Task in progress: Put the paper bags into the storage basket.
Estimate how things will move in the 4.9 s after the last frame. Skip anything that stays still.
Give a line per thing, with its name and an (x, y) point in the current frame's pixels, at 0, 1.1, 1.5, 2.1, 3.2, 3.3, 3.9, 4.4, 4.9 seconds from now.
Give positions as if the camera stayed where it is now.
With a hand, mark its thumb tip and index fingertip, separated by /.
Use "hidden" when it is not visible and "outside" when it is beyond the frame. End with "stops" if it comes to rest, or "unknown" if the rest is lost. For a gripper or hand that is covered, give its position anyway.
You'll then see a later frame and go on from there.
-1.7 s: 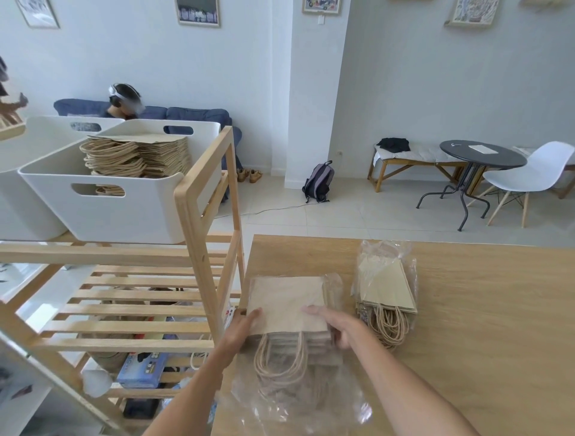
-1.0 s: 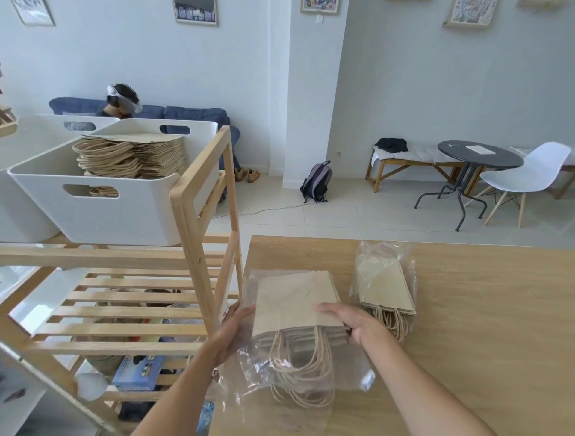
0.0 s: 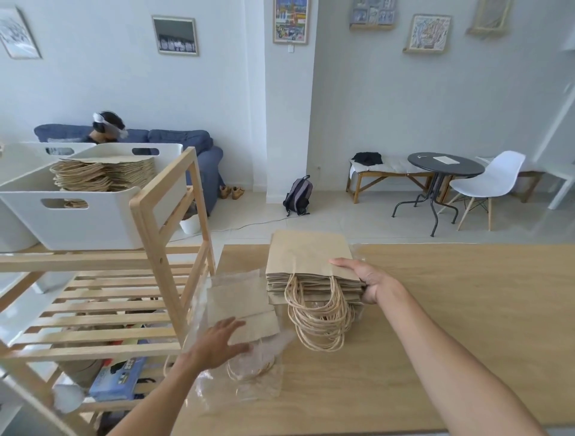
stack of brown paper bags: (311, 265) (346, 331) (345, 357) (356, 368) (347, 365) (345, 361) (346, 414) (350, 409) (355, 400)
large clear plastic package of paper bags: (241, 328) (254, 341) stops
left hand: (250, 344)/(243, 318) (320, 346)/(326, 337) (331, 365)/(322, 347) (324, 352)/(304, 322) (296, 350)/(290, 340) (297, 338)/(291, 329) (303, 391)/(296, 374) (293, 397)/(283, 377) (298, 410)/(279, 381)
right hand: (326, 268)/(326, 276) (398, 298)/(371, 339) (373, 383)/(372, 349) (365, 372)/(379, 336) (362, 375)/(372, 364) (364, 368)/(367, 361) (372, 416)/(364, 405) (398, 407)/(392, 401) (415, 404)/(412, 400)

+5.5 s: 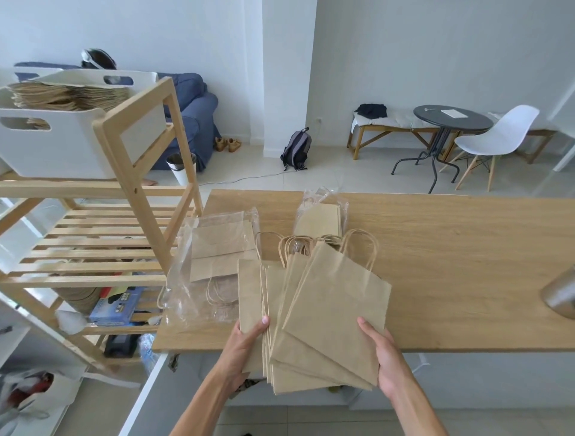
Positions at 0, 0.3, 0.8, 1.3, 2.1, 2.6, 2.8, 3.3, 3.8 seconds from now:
stack of brown paper bags: (319, 316) (317, 319) (326, 300) (331, 284) (330, 292) (329, 292) (331, 278) (296, 178) (197, 106)
left hand: (275, 324)/(268, 312) (269, 296)/(265, 293) (309, 290)/(290, 275) (314, 292)/(284, 256) (308, 280)/(292, 271) (298, 273)/(281, 281) (301, 249)/(282, 244) (259, 134)/(256, 141) (131, 48)/(137, 58)
right hand: (355, 319)/(355, 313) (342, 325)/(341, 313) (342, 290)/(349, 287) (343, 295)/(352, 283) (358, 292)/(361, 278) (360, 282)/(359, 277) (366, 260)/(364, 261) (315, 164)/(319, 153) (218, 84)/(222, 79)

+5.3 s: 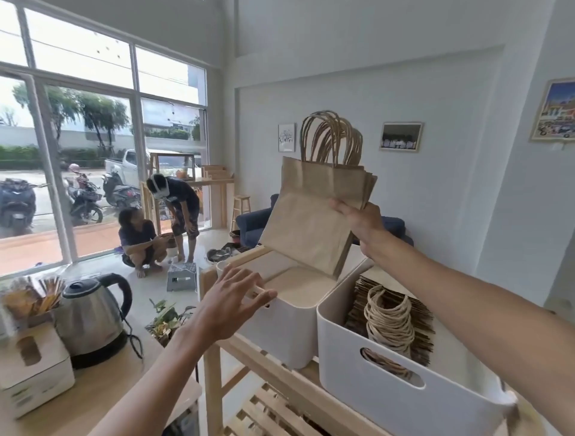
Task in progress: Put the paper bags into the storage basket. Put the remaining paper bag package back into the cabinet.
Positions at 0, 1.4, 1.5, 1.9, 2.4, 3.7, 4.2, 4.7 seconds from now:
stack of brown paper bags: (316, 216) (292, 279) (295, 273) (286, 281) (296, 283) (296, 283) hidden hidden
left hand: (272, 290)/(265, 290) (272, 290)/(268, 287) (270, 290)/(260, 290) (269, 291)/(259, 289) (270, 290)/(259, 297) outside outside outside
right hand: (327, 200)/(334, 202) (290, 298)/(291, 265) (299, 285)/(296, 258) (300, 309)/(297, 269) (307, 255)/(312, 240) outside outside outside

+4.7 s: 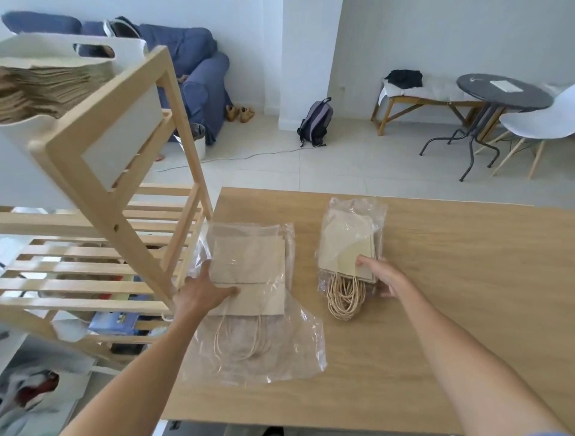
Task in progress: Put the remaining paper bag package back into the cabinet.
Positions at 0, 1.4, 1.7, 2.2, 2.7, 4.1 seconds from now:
large clear plastic package of paper bags: (250, 298) (245, 369) outside outside outside (271, 384)
small clear plastic package of paper bags: (350, 252) (336, 319) (370, 421) outside outside (332, 353)
left hand: (240, 288)/(207, 260) (223, 357)/(219, 335) outside/(217, 431) outside outside (247, 367)/(229, 349)
right hand: (355, 262)/(370, 266) (342, 330)/(339, 311) outside/(367, 410) outside outside (345, 359)/(355, 356)

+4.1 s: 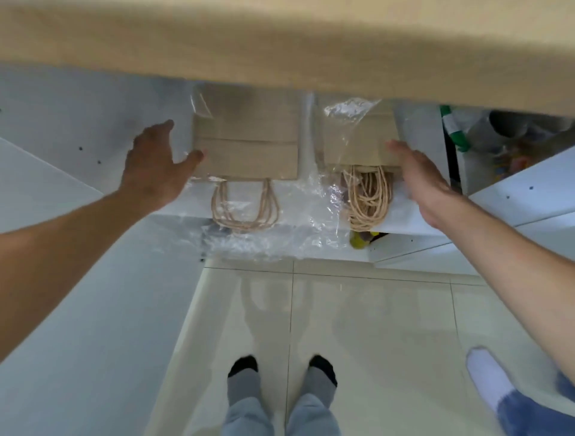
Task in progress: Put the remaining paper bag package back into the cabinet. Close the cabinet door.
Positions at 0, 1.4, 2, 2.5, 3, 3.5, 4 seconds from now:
small clear plastic package of paper bags: (359, 148) hidden hidden (383, 179) stops
white cabinet door: (90, 324) (107, 345) (113, 353) (180, 374) (239, 316) (275, 278) (301, 242)

